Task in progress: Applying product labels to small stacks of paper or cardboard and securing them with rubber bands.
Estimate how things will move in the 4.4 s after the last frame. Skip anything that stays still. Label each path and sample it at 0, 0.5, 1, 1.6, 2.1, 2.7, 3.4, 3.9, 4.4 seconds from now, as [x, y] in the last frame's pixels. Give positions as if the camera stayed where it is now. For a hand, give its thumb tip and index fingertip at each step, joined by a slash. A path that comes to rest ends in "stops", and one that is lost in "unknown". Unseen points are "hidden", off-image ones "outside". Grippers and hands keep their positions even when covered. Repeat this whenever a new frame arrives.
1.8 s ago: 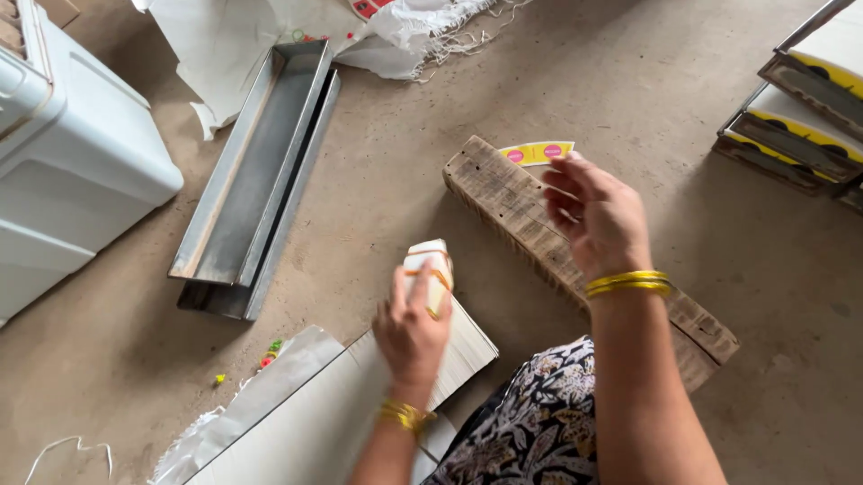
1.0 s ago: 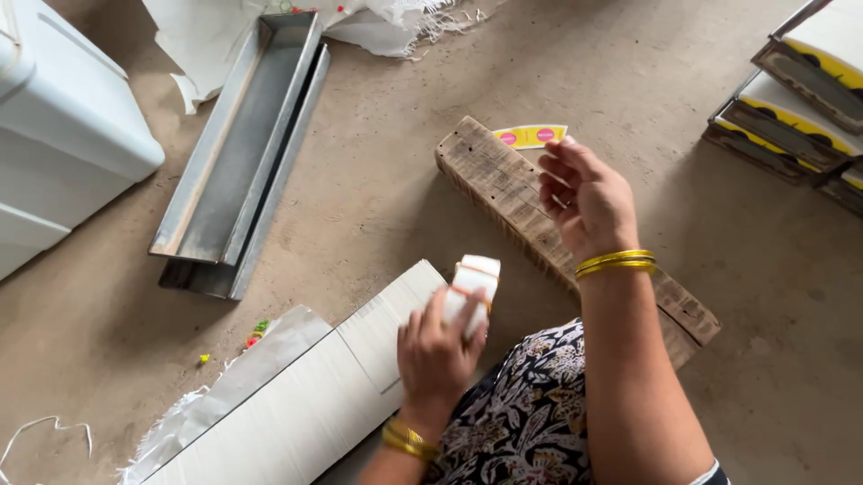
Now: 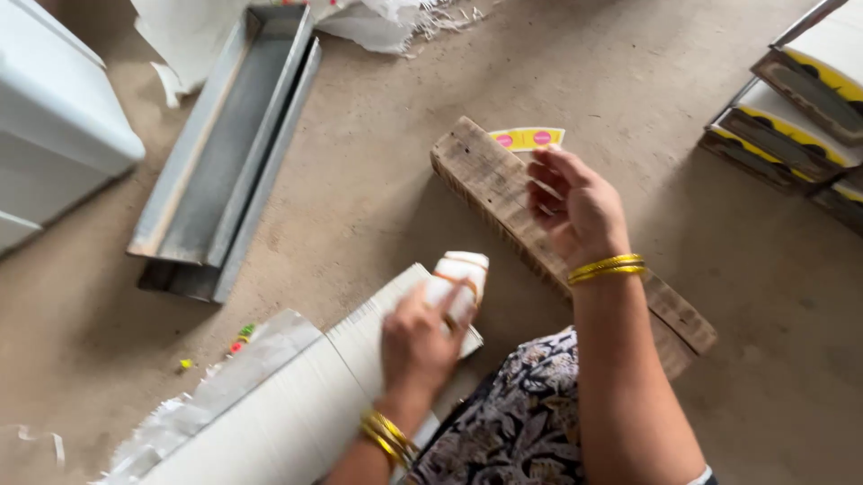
rubber-banded bundle of paper blanks: [456, 287] [494, 304] [381, 209] stops
long tray packed with paper blanks: [290, 411] [290, 411] [290, 411] [291, 443] outside outside [276, 455] [225, 479] [264, 457]
left hand: [479, 321]/[474, 285] [497, 344]/[488, 302] [354, 251]/[335, 222] outside outside outside outside [238, 464]/[205, 431] [382, 321]/[351, 285]
right hand: [557, 150]/[542, 156] [590, 139]/[575, 149] [456, 215]/[451, 223] [437, 286]/[465, 266] [452, 289]/[469, 258] [441, 308]/[461, 250] [457, 316]/[475, 266] [447, 253]/[446, 258] [426, 247]/[434, 249]

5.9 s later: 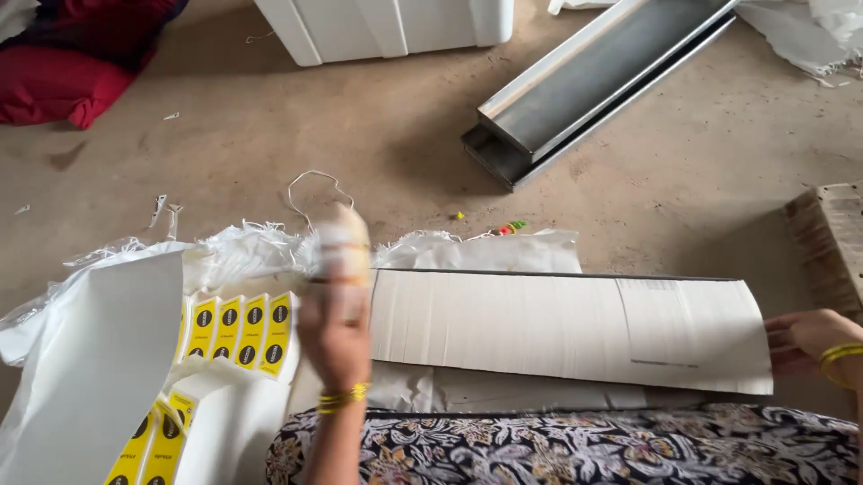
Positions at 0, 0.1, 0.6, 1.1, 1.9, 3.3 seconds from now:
rubber-banded bundle of paper blanks: [343, 263] [376, 300] [380, 267] [438, 291] [552, 307] [853, 349]
left hand: [369, 291]/[353, 264] [376, 294]/[364, 266] [407, 301]/[389, 267] [443, 297]/[431, 263] [550, 319]/[549, 278] [817, 370]/[846, 330]
right hand: [787, 342]/[758, 328] [787, 337]/[758, 328] [788, 324]/[759, 323] [794, 306]/[773, 297] [798, 286]/[785, 275] outside

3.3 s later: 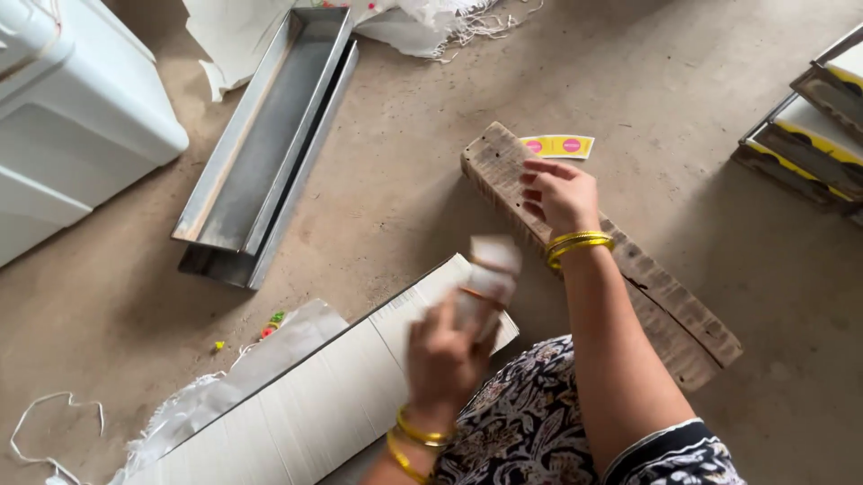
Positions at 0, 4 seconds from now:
long tray packed with paper blanks: [317, 397] [655, 236]
left hand: [489, 309]/[480, 271] [424, 155]/[411, 160]
right hand: [534, 180]/[522, 163] outside

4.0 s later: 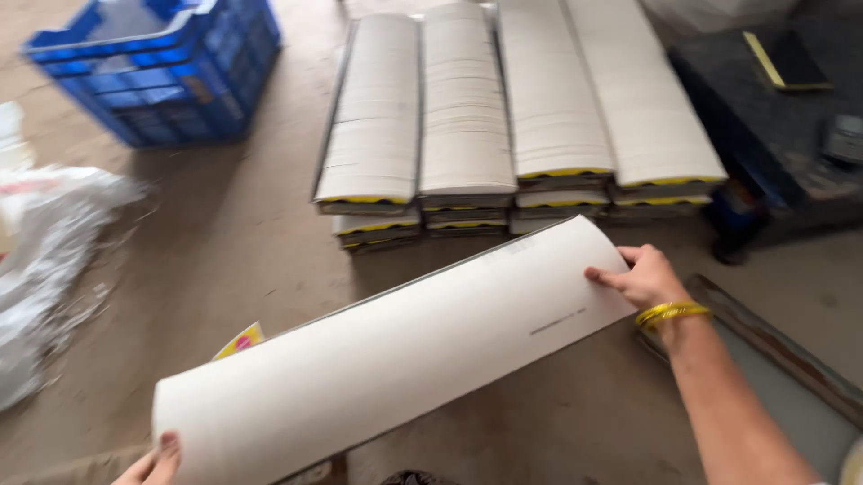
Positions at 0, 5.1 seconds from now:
long tray packed with paper blanks: [394, 357] [534, 368]
rusty metal tray: [762, 391] outside
left hand: [175, 443]/[168, 454] outside
right hand: [584, 276]/[600, 269] outside

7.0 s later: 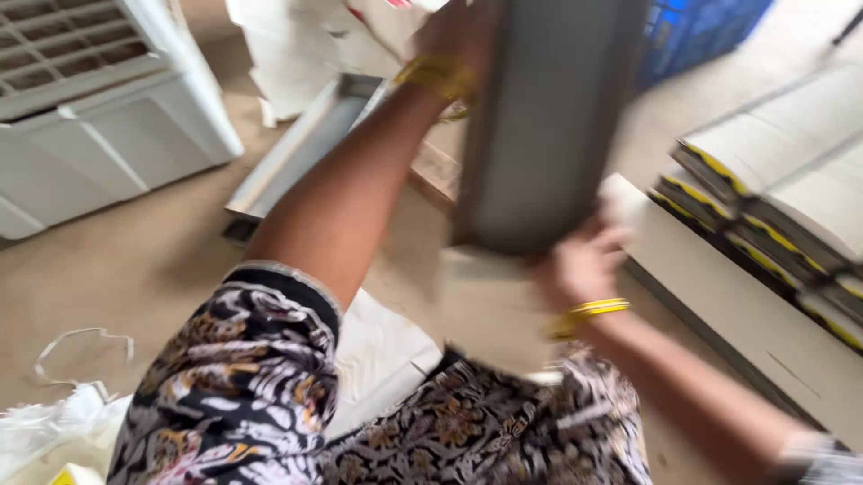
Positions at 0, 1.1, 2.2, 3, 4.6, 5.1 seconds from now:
rusty metal tray: [539, 162] [437, 247] [351, 292] [354, 299] [390, 290] [390, 290]
short stack of yellow-printed paper blanks: [499, 313] [342, 336] [231, 394] [233, 390] [173, 445] [173, 445]
wooden block: [438, 168] [438, 168] [438, 168] [494, 200] [397, 205] [397, 205]
left hand: [490, 29]/[471, 29] [255, 361]/[255, 361] [336, 337]/[340, 322] [353, 351]/[344, 341] [409, 366]/[418, 365] [429, 356]/[425, 353]
right hand: [536, 272]/[606, 225] [433, 271]/[484, 268] [355, 339]/[366, 318] [509, 242]/[537, 191] unknown

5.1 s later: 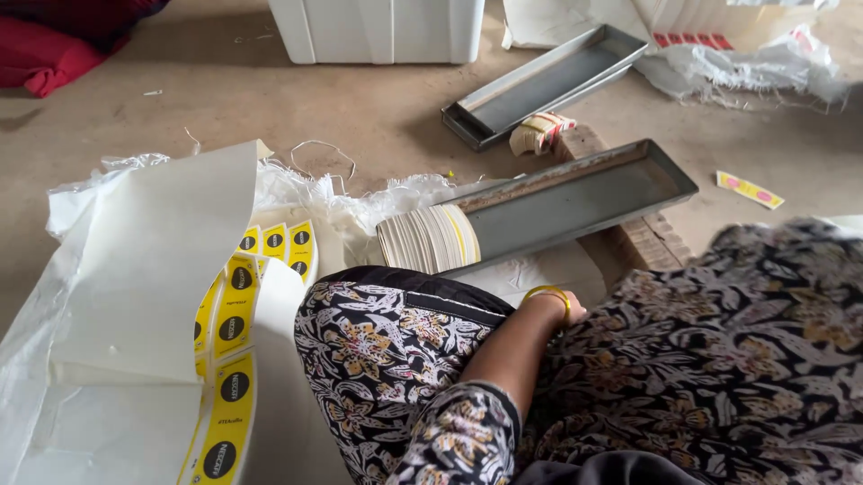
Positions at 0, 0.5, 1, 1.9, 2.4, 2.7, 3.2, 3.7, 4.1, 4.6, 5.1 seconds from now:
short stack of yellow-printed paper blanks: [427, 240] [427, 240] [427, 240] [446, 220] [444, 214] [453, 203] [465, 200] [464, 224] [454, 224] [470, 205] [478, 195]
left hand: [582, 313]/[572, 311] [558, 302]/[560, 302] [404, 261]/[399, 252] [392, 285]/[387, 270] [406, 277]/[397, 258] [415, 275]/[414, 252] [461, 267]/[432, 248] [448, 280]/[416, 248] [423, 279]/[399, 257] [438, 273]/[419, 255] [440, 266]/[424, 263]

